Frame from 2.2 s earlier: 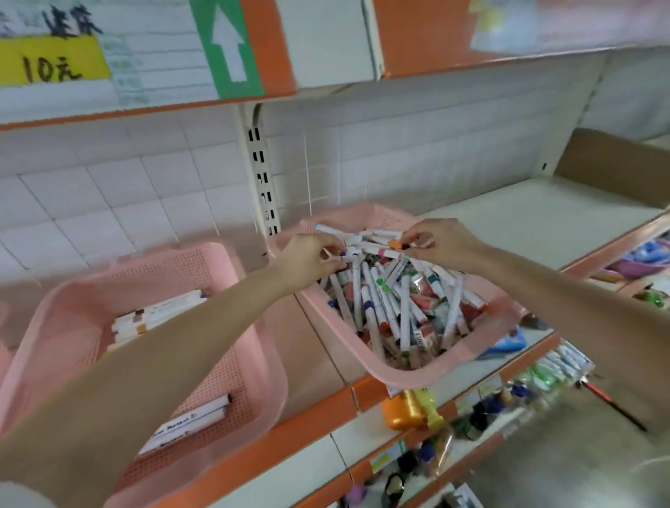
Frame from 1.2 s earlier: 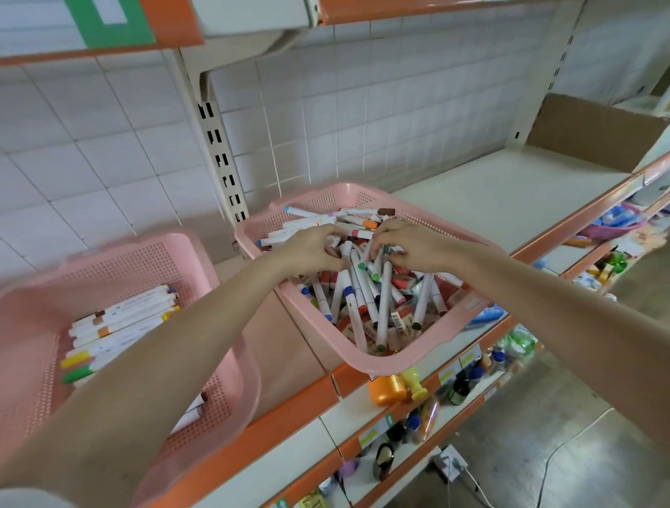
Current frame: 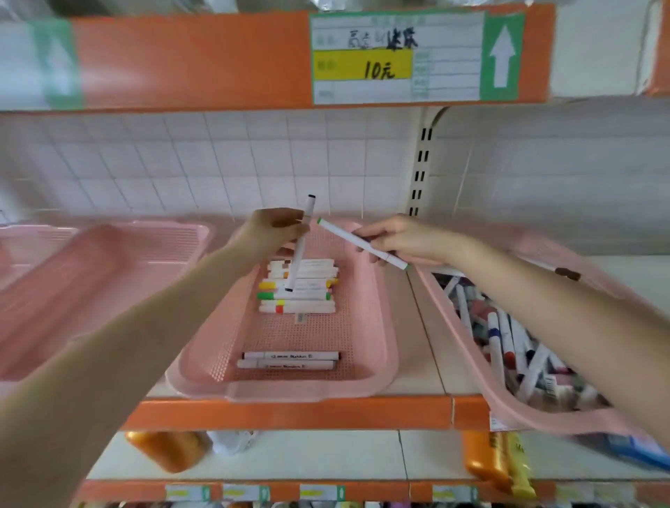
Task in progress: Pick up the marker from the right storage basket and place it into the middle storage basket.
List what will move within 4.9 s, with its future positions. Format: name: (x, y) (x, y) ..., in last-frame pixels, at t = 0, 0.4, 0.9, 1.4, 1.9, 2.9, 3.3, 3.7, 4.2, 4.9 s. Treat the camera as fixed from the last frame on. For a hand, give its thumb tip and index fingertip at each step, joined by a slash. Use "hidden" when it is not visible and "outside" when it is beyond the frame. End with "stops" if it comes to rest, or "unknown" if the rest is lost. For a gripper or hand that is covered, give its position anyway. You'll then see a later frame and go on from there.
white marker with green ends: (362, 244) (284, 309) (291, 350) (291, 366) stops
white marker with black ends: (300, 243) (230, 276) (229, 289) (231, 291) (233, 292) (257, 260) (261, 285) (265, 284) (292, 342) (287, 357)
left hand: (307, 228)/(307, 218) (229, 262)/(233, 249) (227, 275)/(228, 260) (231, 275)/(227, 262) (233, 276)/(232, 264) (217, 275)/(220, 262) (220, 290)/(227, 279) (231, 293)/(233, 283) (251, 349)/(252, 336) (318, 277)/(325, 270)
right hand: (375, 248)/(354, 236) (297, 316)/(281, 307) (279, 353)/(280, 348) (281, 369)/(275, 364) (286, 364)/(280, 357) (283, 256)/(277, 259) (279, 284)/(279, 289) (283, 269)/(283, 291) (288, 348)/(288, 343) (346, 261)/(336, 257)

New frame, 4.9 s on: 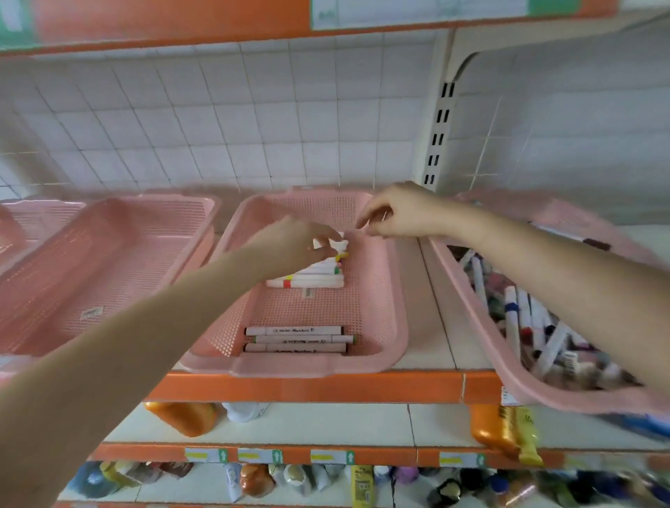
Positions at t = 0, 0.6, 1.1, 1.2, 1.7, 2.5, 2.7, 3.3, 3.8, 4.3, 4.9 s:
white marker with dark ends: hidden hidden hidden hidden (538, 327) (519, 218) (444, 197) (309, 254) (305, 321) (304, 327) (304, 327)
white marker with blue ends: hidden hidden hidden hidden hidden (487, 228) (419, 216) (286, 248) (285, 248) (292, 265) (292, 257)
left hand: (335, 249)/(342, 241) (488, 272)/(498, 273) (477, 282)/(495, 299) (479, 288)/(496, 302) (480, 288)/(493, 299) (477, 227)/(489, 216) (404, 220)/(424, 212) (261, 262)/(271, 248) (258, 266)/(267, 250) (267, 281)/(277, 263) (261, 274)/(270, 252)
right hand: (364, 232)/(353, 228) (564, 292)/(541, 280) (553, 311)/(525, 295) (552, 309)/(526, 293) (563, 313)/(541, 305) (544, 246)/(537, 226) (468, 229)/(462, 208) (336, 251)/(326, 248) (318, 321)/(311, 314) (300, 242)/(294, 252) (308, 247)/(299, 240)

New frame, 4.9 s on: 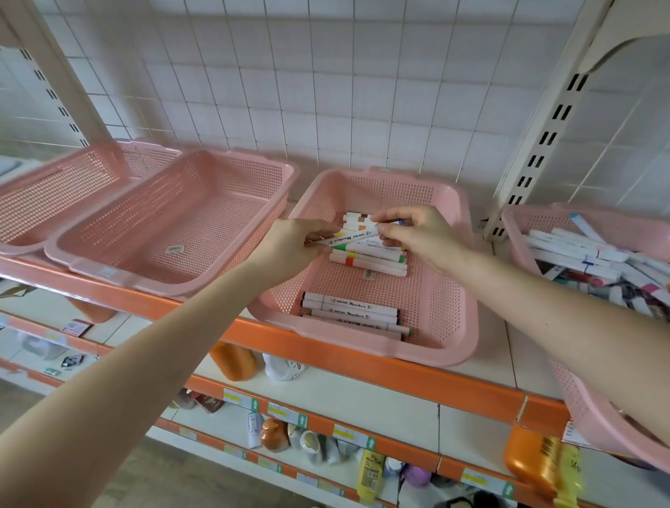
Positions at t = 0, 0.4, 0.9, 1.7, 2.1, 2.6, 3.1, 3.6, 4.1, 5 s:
white marker with blue ends: (354, 237) (356, 287) (352, 303) stops
white marker with pink band: hidden hidden hidden (653, 277) (659, 279) (655, 280) outside (599, 223) (395, 196) (399, 233)
white marker with purple end: hidden hidden hidden hidden (588, 270) (589, 274) (620, 253) (506, 216) (344, 221) (333, 229)
left hand: (326, 246)/(338, 227) (327, 284)/(335, 275) (326, 271)/(339, 270) (601, 281)/(617, 278) (564, 264)/(580, 262) (577, 265)/(580, 268) (609, 253)/(625, 244) (499, 216)/(508, 205) (337, 235)/(339, 217) (331, 237)/(332, 223)
right hand: (377, 229)/(370, 220) (373, 292)/(363, 282) (368, 268)/(368, 273) outside/(663, 305) outside/(669, 285) (654, 301)/outside outside (638, 244)/(624, 239) (422, 208)/(422, 198) (400, 240)/(369, 222)

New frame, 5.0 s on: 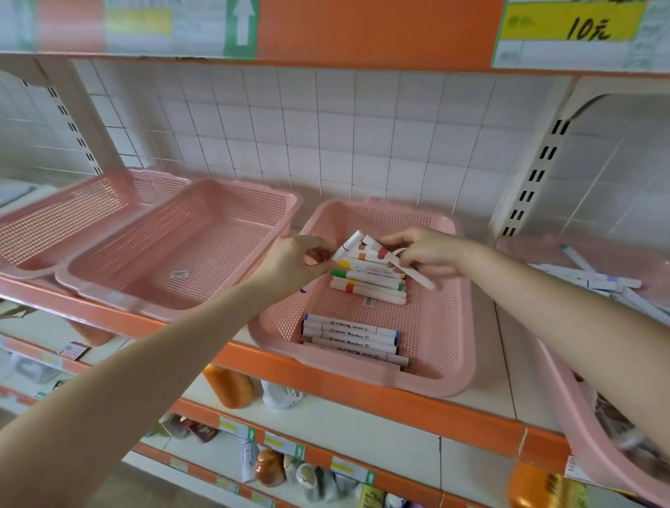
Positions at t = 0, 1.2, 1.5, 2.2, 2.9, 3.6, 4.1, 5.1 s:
white marker with pink band: (398, 262) (380, 253) (378, 253) stops
white marker with purple end: (334, 258) (334, 255) (354, 260) (392, 262) (361, 249) (371, 244) (373, 246) (378, 266)
left hand: (332, 266)/(334, 252) (337, 260)/(336, 249) (360, 267)/(351, 253) (339, 247)/(342, 237) (330, 250)/(334, 241) (335, 247)/(338, 239) (333, 253)/(341, 243) (346, 242)/(352, 247)
right hand: (398, 269)/(369, 251) (351, 241)/(348, 240) (357, 242)/(363, 246) (380, 245)/(367, 249) (380, 260)/(371, 251) (386, 250)/(381, 234) (389, 247)/(383, 235) (402, 251)/(403, 248)

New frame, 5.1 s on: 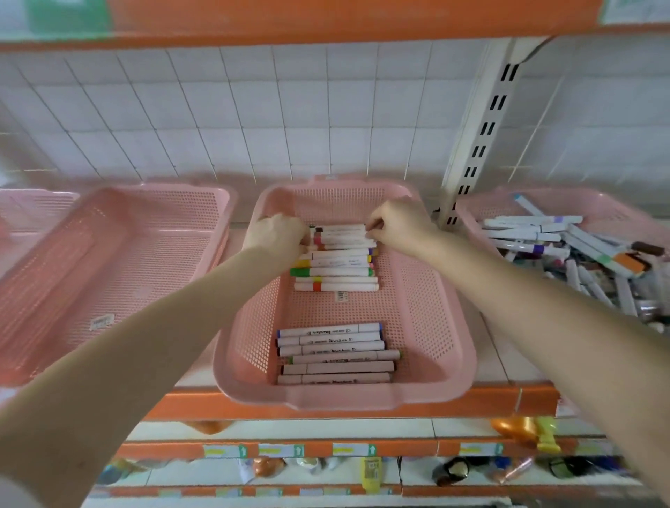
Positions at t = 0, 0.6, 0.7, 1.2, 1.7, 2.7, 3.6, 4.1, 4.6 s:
white marker with red-orange ends: hidden (573, 300) (573, 300) (573, 300) (577, 285) (335, 258) (339, 337) stops
white marker with purple band: (525, 248) (525, 248) (525, 248) (525, 248) (535, 244) (318, 214) (338, 265) (329, 246) (341, 236)
left hand: (301, 235)/(309, 238) (484, 217)/(486, 210) (508, 229)/(514, 220) (516, 252)/(521, 251) (530, 246)/(529, 240) (317, 223)/(318, 214) (329, 276)/(341, 259) (336, 272)/(337, 255) (332, 255)/(337, 232)
right hand: (365, 233)/(364, 228) (586, 242)/(583, 237) (615, 256)/(609, 254) (576, 294)/(580, 284) (574, 304)/(622, 311) (366, 262)/(353, 251) (369, 247)/(376, 236) (350, 237)/(341, 236) (352, 214)/(341, 221)

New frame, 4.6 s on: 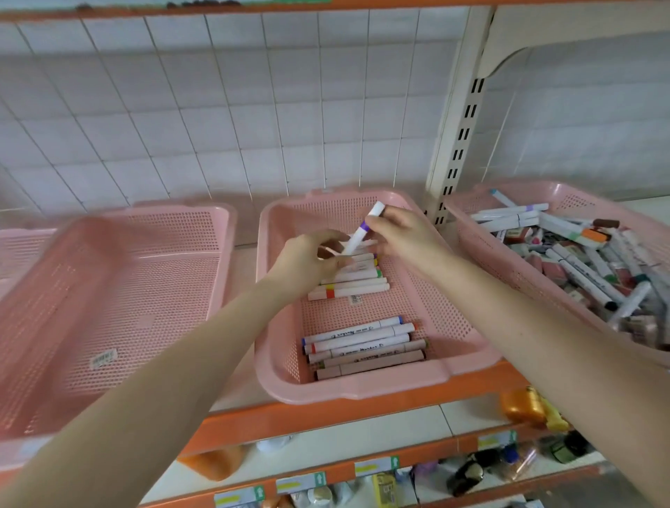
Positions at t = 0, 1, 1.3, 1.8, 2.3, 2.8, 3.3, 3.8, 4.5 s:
white marker with purple band: (359, 235) (343, 215) (346, 219) (340, 253) stops
white marker with mint-green band: hidden hidden hidden hidden hidden hidden hidden (576, 219) (382, 184)
white marker with thin blue ring: hidden hidden hidden hidden hidden hidden (515, 237) (530, 190) (330, 223)
left hand: (348, 257)/(349, 235) (305, 217)/(305, 212) (307, 223)/(310, 220) (311, 254)/(308, 253) (369, 207)/(369, 202) (513, 233)/(523, 204) (502, 238)/(508, 234) (539, 197)/(530, 190) (331, 233)/(335, 224)
right hand: (364, 215)/(354, 222) (386, 211)/(378, 204) (386, 212)/(378, 204) (367, 240)/(364, 239) (437, 177)/(429, 174) (579, 251)/(578, 223) (573, 243)/(583, 234) (610, 225)/(623, 234) (408, 185)/(403, 177)

